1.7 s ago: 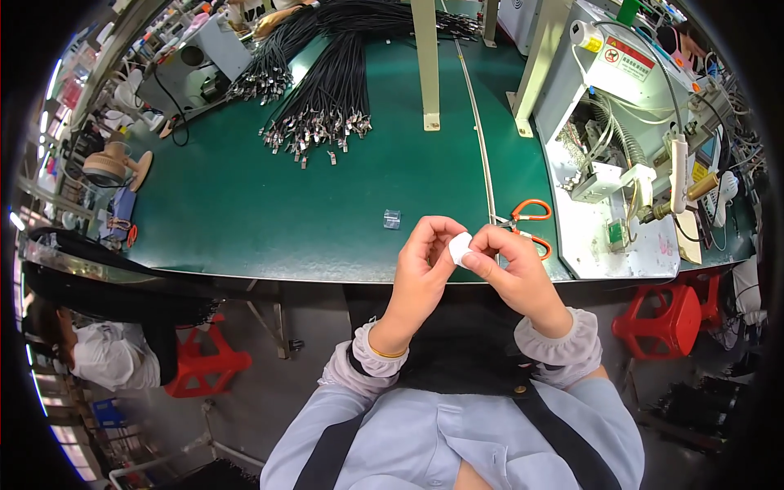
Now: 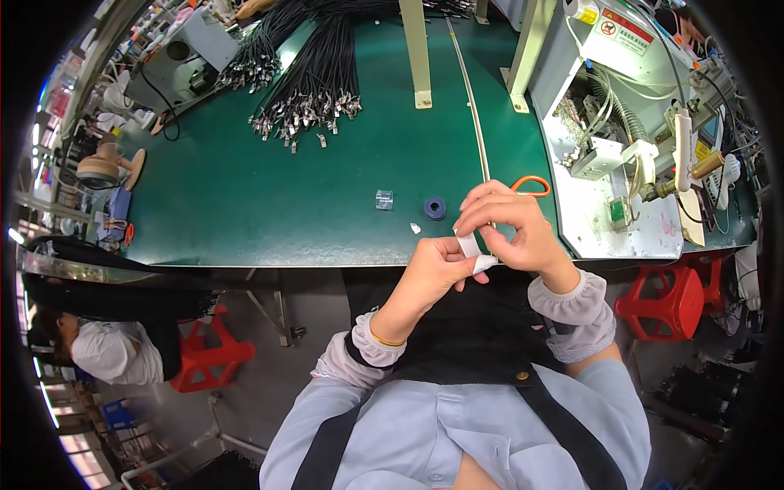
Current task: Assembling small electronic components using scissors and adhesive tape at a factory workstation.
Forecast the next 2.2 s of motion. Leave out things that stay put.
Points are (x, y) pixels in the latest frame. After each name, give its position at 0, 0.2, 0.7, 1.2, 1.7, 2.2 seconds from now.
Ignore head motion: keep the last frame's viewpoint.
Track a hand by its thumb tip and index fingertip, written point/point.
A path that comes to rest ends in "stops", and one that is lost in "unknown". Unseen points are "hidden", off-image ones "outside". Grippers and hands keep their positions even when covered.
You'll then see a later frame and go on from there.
white adhesive tape strip: (475, 254) (479, 257) (473, 253) (467, 253) (466, 277) (423, 235)
left hand: (486, 258)/(483, 259) (482, 256)/(479, 257) (472, 246)/(472, 248) (461, 240)/(432, 215) (459, 258)/(435, 222) (413, 233)/(409, 223)
right hand: (475, 240)/(469, 236) (468, 244)/(468, 227) (474, 273)/(478, 235) (482, 273)/(461, 245) (464, 262)/(442, 272) (442, 224)/(437, 203)

